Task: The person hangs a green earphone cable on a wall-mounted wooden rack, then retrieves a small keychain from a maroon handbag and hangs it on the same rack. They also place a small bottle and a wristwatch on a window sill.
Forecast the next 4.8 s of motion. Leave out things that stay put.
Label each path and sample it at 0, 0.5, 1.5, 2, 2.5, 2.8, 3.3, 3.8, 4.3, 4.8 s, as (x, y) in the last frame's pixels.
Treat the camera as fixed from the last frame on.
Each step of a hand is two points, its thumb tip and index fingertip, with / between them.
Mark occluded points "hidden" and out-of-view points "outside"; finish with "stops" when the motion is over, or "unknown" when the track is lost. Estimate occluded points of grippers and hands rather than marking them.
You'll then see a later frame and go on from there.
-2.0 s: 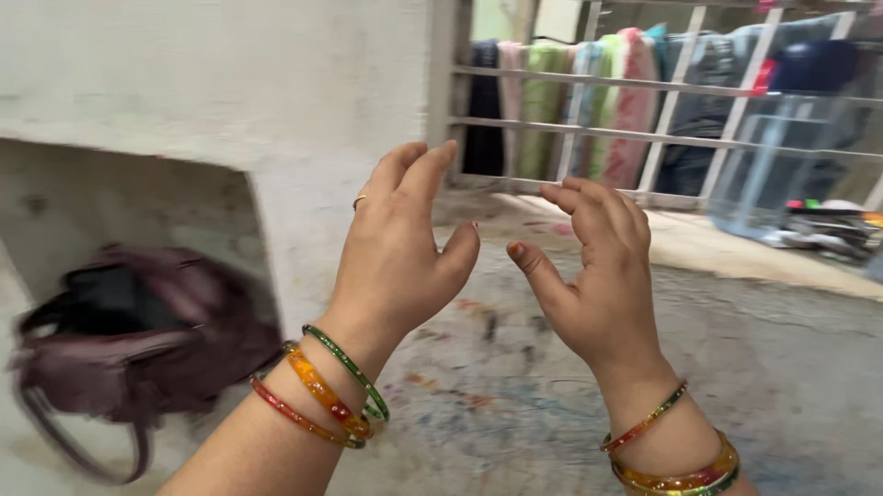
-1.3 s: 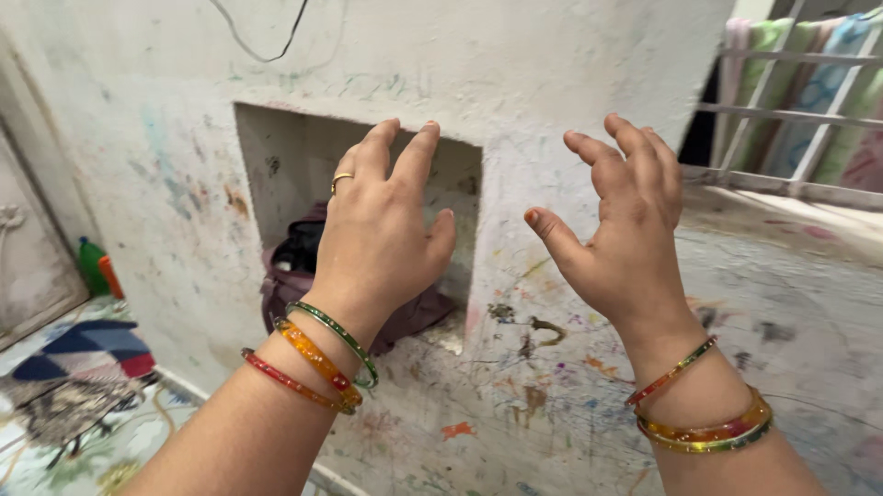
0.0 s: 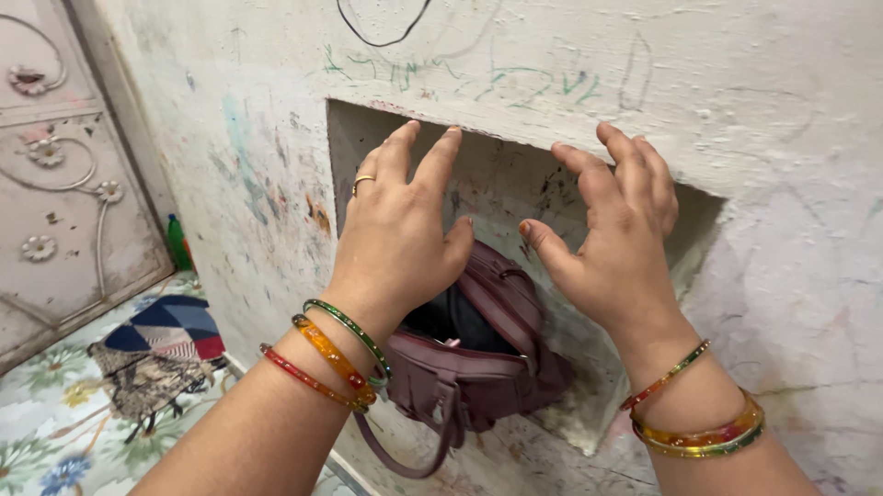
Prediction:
maroon handbag: (469, 344) (469, 344) (469, 344) (469, 344) (469, 344) (469, 344) (469, 344) (449, 331) (447, 332) (449, 324)
left hand: (464, 225)/(449, 128) (397, 218)/(389, 132) (444, 193)/(435, 126) (428, 192)/(426, 130) (428, 285)/(438, 233) (434, 303)/(443, 259) (436, 310)/(445, 264) (439, 328)/(443, 263) (431, 329)/(445, 262) (425, 319)/(423, 282)
right hand: (527, 230)/(557, 154) (458, 234)/(484, 170) (479, 214)/(505, 160) (468, 224)/(494, 173) (446, 278)/(473, 234) (445, 316)/(466, 272) (446, 339)/(464, 292) (445, 337)/(457, 322) (465, 356)/(503, 344) (471, 345)/(504, 314)

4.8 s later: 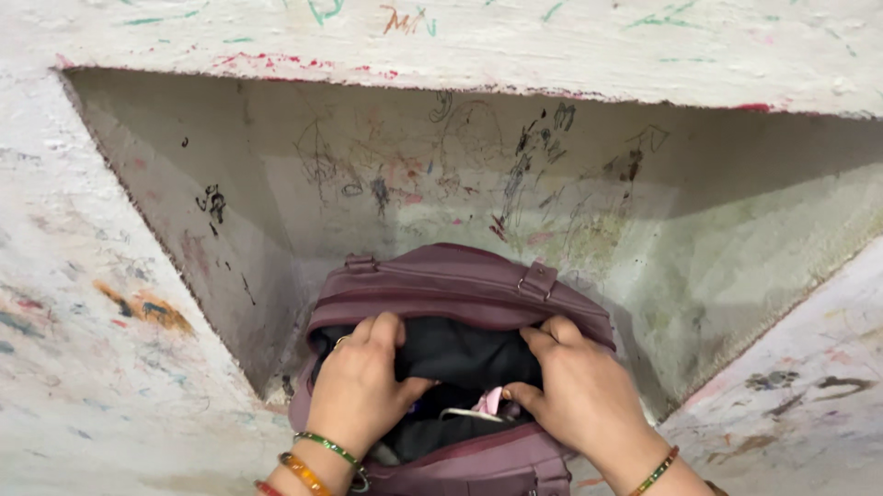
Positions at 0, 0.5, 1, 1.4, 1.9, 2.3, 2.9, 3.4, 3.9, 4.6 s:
blue patterned wristwatch: hidden hidden hidden hidden hidden hidden (445, 395) (473, 354) (480, 330) (493, 329)
maroon handbag: (453, 369) (454, 355) (453, 352) (459, 352) (461, 341) (458, 340) (460, 337) (460, 355) (450, 350) (450, 350)
left hand: (424, 384)/(398, 335) (437, 374)/(399, 283) (429, 382)/(403, 293) (434, 347)/(410, 319) (421, 401)/(458, 321) (397, 418)/(439, 329) (439, 375)/(440, 329) (443, 386)/(444, 343) (468, 340)/(479, 308) (502, 348)/(494, 310)
right hand: (515, 394)/(526, 328) (491, 360)/(522, 321) (505, 359)/(505, 318) (496, 433)/(476, 369) (448, 414)/(420, 403) (446, 425)/(424, 399) (443, 417)/(445, 405) (501, 276)/(497, 281) (534, 271)/(529, 277) (534, 295)/(534, 293)

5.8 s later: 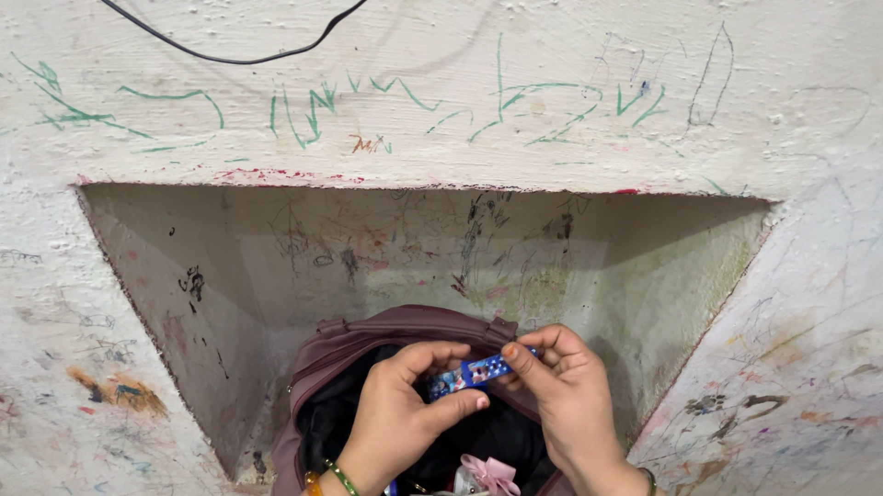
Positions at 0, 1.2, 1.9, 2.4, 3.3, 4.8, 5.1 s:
blue patterned wristwatch: (462, 378) (451, 371) (460, 387) (478, 377) (465, 363) (463, 382) (443, 383)
left hand: (482, 402)/(465, 353) (460, 382)/(451, 357) (450, 350)/(467, 342) (462, 355)/(465, 343) (444, 338)/(448, 355) (452, 391)/(451, 365) (426, 361)/(426, 359)
right hand: (513, 348)/(516, 344) (505, 356)/(502, 337) (478, 372)/(472, 342) (476, 376)/(476, 353) (470, 368)/(473, 350) (479, 398)/(498, 328) (482, 386)/(480, 366)

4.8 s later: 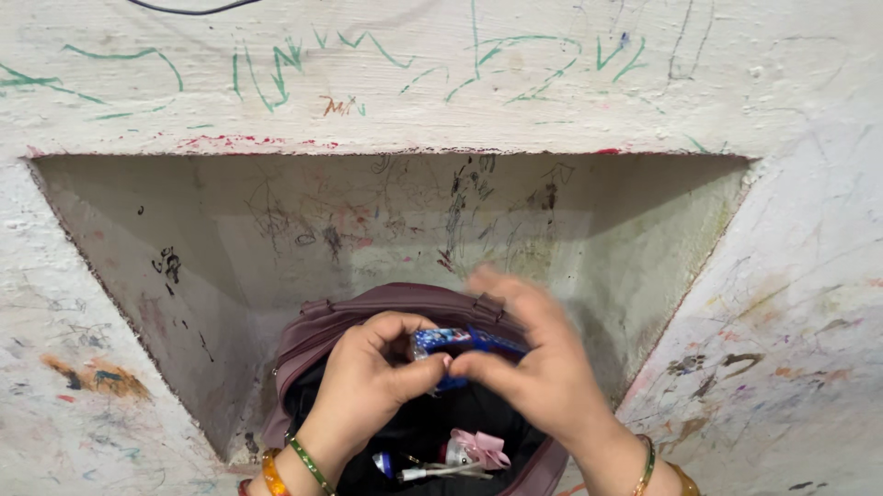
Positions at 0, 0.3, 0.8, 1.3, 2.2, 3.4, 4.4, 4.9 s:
blue patterned wristwatch: (451, 353) (431, 355) (465, 358) (582, 382) outside outside outside outside
left hand: (441, 362)/(439, 337) (413, 333)/(414, 331) (448, 296)/(465, 317) (571, 309)/(581, 306) outside outside outside outside
right hand: (467, 367)/(484, 297) (470, 355)/(467, 337) (468, 413)/(476, 342) (599, 425)/(586, 379) outside outside outside outside

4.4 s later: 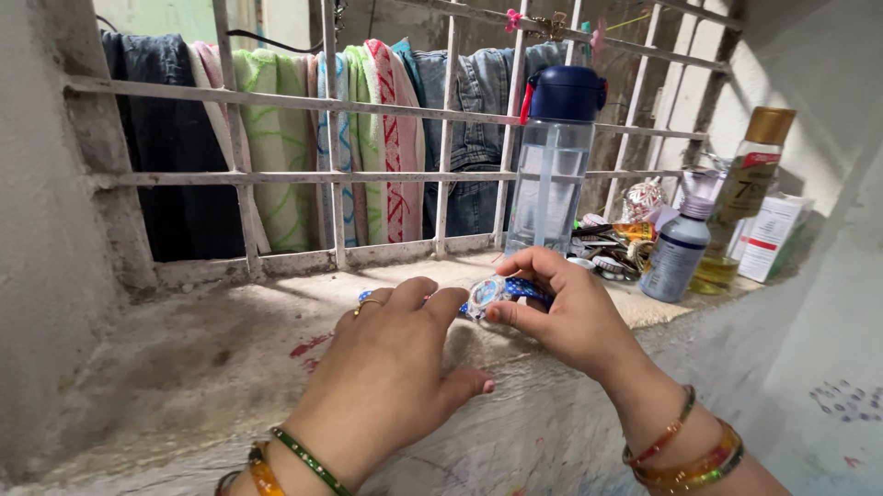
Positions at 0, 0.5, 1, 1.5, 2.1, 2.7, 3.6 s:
blue patterned wristwatch: (486, 295) (478, 286) (475, 288) (478, 289) (474, 295) (461, 280) (444, 260)
left hand: (487, 384)/(459, 298) (478, 361)/(441, 293) (446, 346)/(443, 297) (447, 345)/(442, 300) (467, 329)/(447, 300) (437, 295)/(435, 273) (420, 276)/(422, 256)
right hand: (489, 312)/(495, 276) (493, 301)/(493, 272) (497, 299)/(499, 270) (506, 295)/(504, 271) stops

